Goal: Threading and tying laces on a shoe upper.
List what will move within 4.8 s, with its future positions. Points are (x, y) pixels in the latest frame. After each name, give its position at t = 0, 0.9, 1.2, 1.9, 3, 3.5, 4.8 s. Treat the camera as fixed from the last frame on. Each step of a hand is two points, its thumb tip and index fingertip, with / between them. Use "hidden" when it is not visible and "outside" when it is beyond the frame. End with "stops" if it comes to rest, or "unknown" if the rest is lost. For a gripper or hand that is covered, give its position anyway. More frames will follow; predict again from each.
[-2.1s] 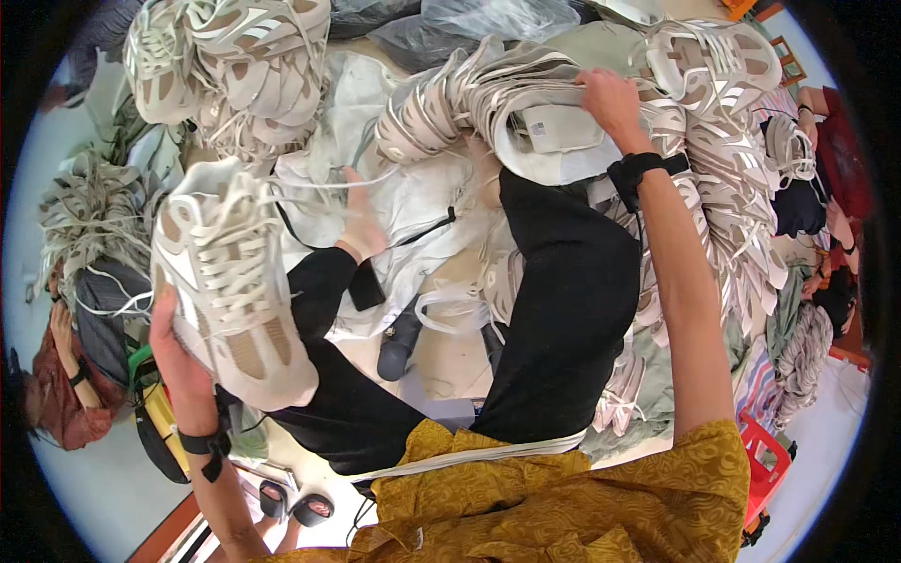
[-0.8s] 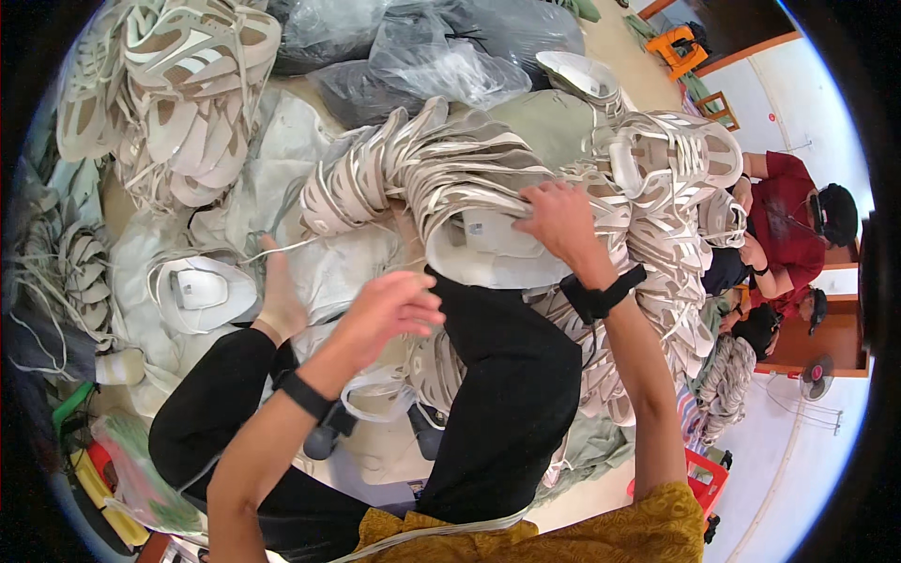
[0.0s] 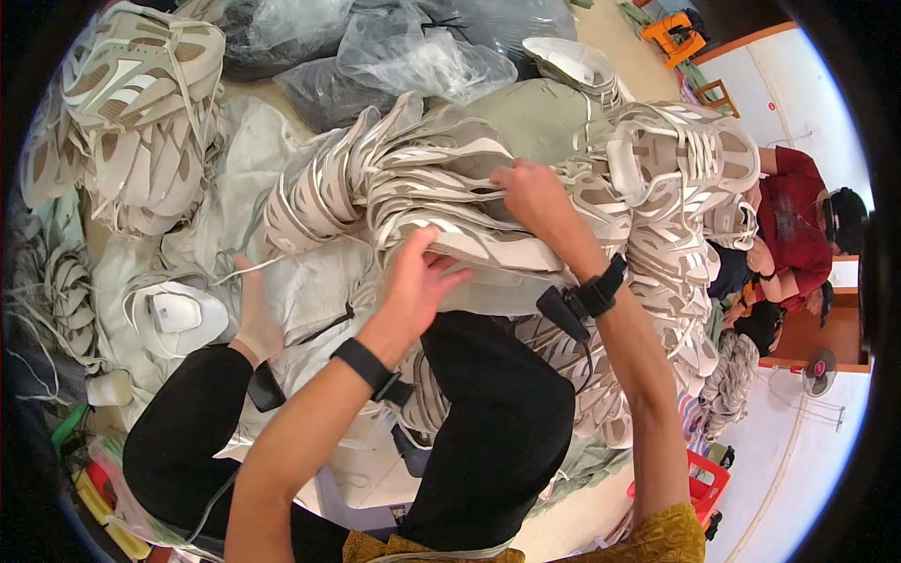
nested stack of beige shoe uppers: (472, 242) (427, 265) (368, 325) (306, 433) (307, 440) (321, 406) (367, 365)
left hand: (433, 227)/(446, 226) (361, 254)/(390, 239) (292, 337)/(329, 311) (224, 444)/(254, 407) (253, 430)/(272, 419) (277, 405)/(294, 395) (308, 377)/(341, 361)
right hand: (515, 188)/(498, 181) (450, 225)/(451, 198) (394, 408)/(391, 325) (360, 539)/(328, 510) (366, 453)/(361, 425) (369, 416)/(367, 398) (353, 458)/(338, 432)

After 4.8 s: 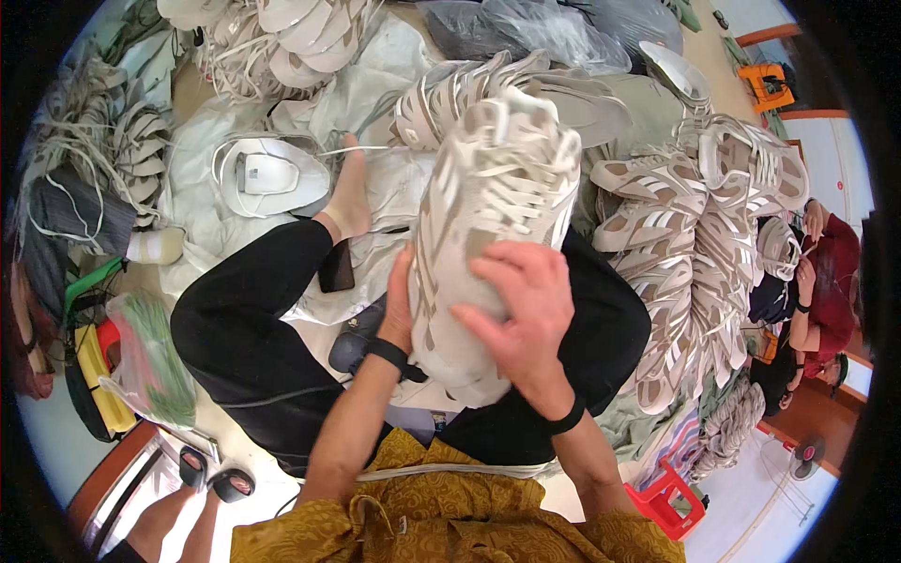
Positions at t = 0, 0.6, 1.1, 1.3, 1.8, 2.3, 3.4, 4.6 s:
beige laced shoe upper: (270, 176) (270, 176) (270, 176) (270, 176) (270, 176) (270, 176) (266, 191) (488, 106)
beige shoe upper: (275, 175) (275, 175) (275, 175) (275, 175) (275, 175) (275, 175) (274, 193) (439, 283)
nested stack of beige shoe uppers: (490, 239) (447, 252) (437, 262) (436, 267) (422, 224) (418, 225) (421, 214) hidden
left hand: (414, 247)/(447, 243) (380, 267)/(386, 270) (392, 221)/(370, 199) (382, 210)/(369, 205) (351, 216)/(360, 216) (357, 209)/(361, 215) (229, 183)/(200, 175) (353, 112)/(375, 101)
right hand: (472, 306)/(482, 265) (410, 306)/(409, 304) (493, 247)/(489, 257) (483, 252)/(474, 248) (457, 244)/(456, 201) (462, 233)/(470, 187) (610, 330)/(614, 307) (721, 364)/(712, 241)

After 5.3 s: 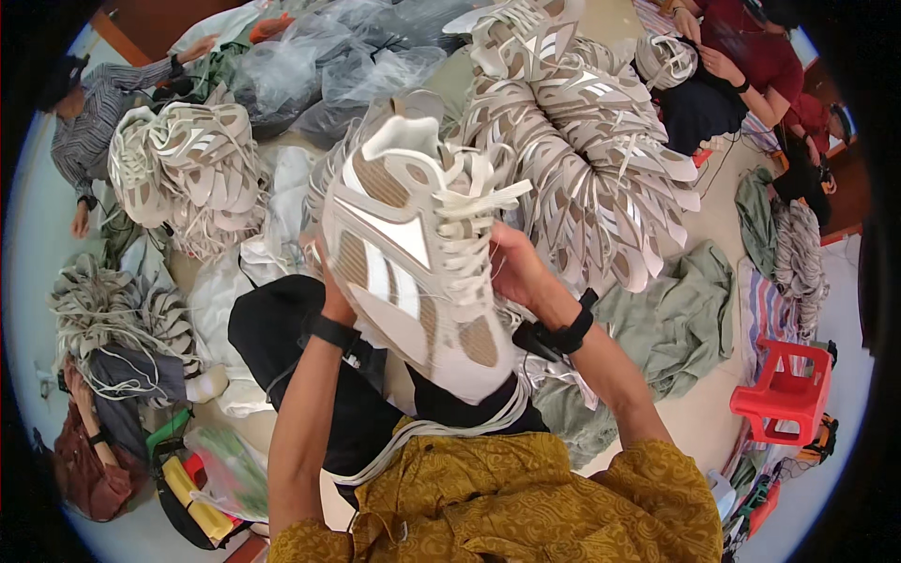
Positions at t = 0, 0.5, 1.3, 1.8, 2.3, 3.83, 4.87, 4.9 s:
beige laced shoe upper: (415, 253) (380, 287) (369, 290) (368, 284) (353, 277) (379, 295) stops
beige shoe upper: hidden hidden (433, 361) (438, 345) (421, 354) (458, 200) (451, 246) (451, 246)
white shoelace: (467, 228) (372, 282) (335, 279) (320, 281) (313, 275) (375, 292) (383, 285) (383, 285)
left hand: (333, 248)/(349, 231) (324, 279)/(359, 264) (305, 308)/(326, 291) (346, 348)/(356, 321) (358, 360)/(361, 335) (355, 341)/(364, 327) (385, 372)/(358, 333) (393, 373)/(369, 334)
right hand: (479, 219)/(447, 211) (450, 257)/(454, 198) (418, 250)/(412, 206) (397, 212)/(382, 186) (398, 225)/(389, 200) (519, 181)/(502, 165) (396, 260)/(390, 220) (392, 251)/(386, 211)

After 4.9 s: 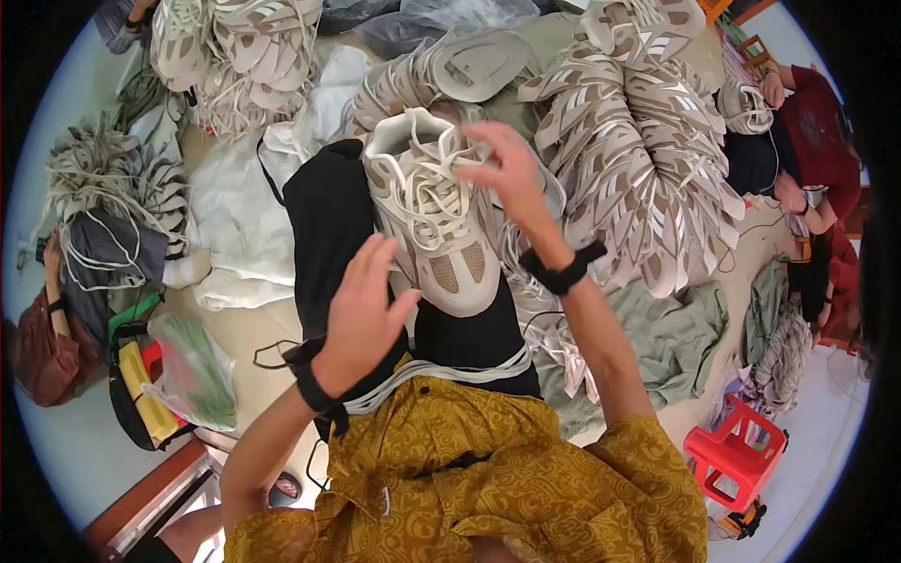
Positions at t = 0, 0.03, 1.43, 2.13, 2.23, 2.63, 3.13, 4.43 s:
beige laced shoe upper: (432, 211) (432, 211) (433, 235) (436, 231) (437, 230) (437, 228) (436, 226) (444, 230)
white shoelace: (434, 200) (434, 200) (425, 224) (430, 216) (430, 215) (416, 215) (421, 204) (453, 232)
left hand: (408, 294)/(392, 244) (416, 298)/(406, 247) (397, 210)/(390, 196) (392, 210)/(385, 206) (392, 203)/(382, 203) (360, 242)/(356, 247) (236, 229)/(246, 219) (410, 214)/(413, 200)
right hand: (456, 179)/(460, 137) (456, 168)/(460, 127) (428, 174)/(439, 153) (467, 176)/(455, 148) (462, 178)/(454, 148) (457, 174)/(457, 137) (479, 187)/(470, 156) (498, 309)/(512, 304)

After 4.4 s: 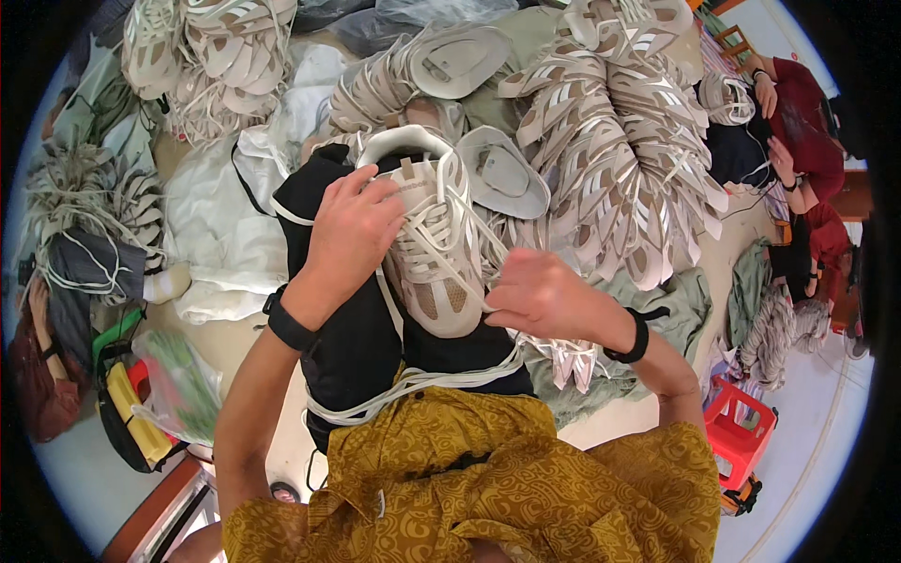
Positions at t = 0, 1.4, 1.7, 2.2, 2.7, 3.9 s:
white shoelace: (439, 236) (424, 234) (418, 239) (419, 237) stops
left hand: (394, 219)/(397, 205) (401, 318)/(406, 285) (392, 337)/(395, 323) (394, 348)/(397, 310) (387, 223)/(370, 222) (391, 264)/(384, 255)
right hand: (491, 314)/(504, 308) (483, 241)/(473, 203) (447, 208)/(445, 155) (510, 277)/(504, 250) (442, 211)/(436, 163) (482, 230)/(466, 189)

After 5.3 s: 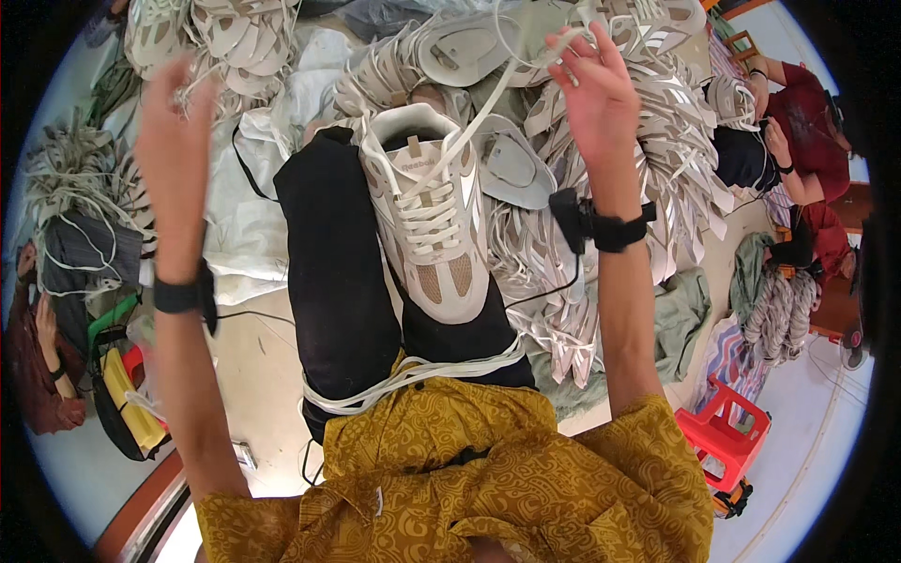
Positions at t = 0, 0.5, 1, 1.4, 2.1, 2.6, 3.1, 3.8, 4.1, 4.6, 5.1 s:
white shoelace: (439, 176) (427, 210) (421, 217) (423, 215) (439, 214) (449, 219) (463, 231) (424, 215) (426, 212) (413, 208) (412, 209)
left hand: (209, 79)/(190, 57) (398, 213)/(408, 199) (398, 219)/(395, 207) (401, 216)/(402, 209) (402, 220)/(396, 221) (401, 220)/(394, 212) (479, 317)/(474, 309) (515, 347)/(514, 337) (415, 254)/(414, 249) (375, 182)/(389, 152) (381, 181)/(394, 157)
right hand: (584, 61)/(587, 28) (456, 191)/(423, 163) (432, 198)/(401, 176) (444, 219)/(416, 179) (527, 275)/(526, 269) (523, 322)/(534, 315) (559, 375)/(566, 365) (585, 333)/(585, 306) (456, 258)/(438, 223) (411, 207)/(391, 182) (425, 227)/(389, 186)

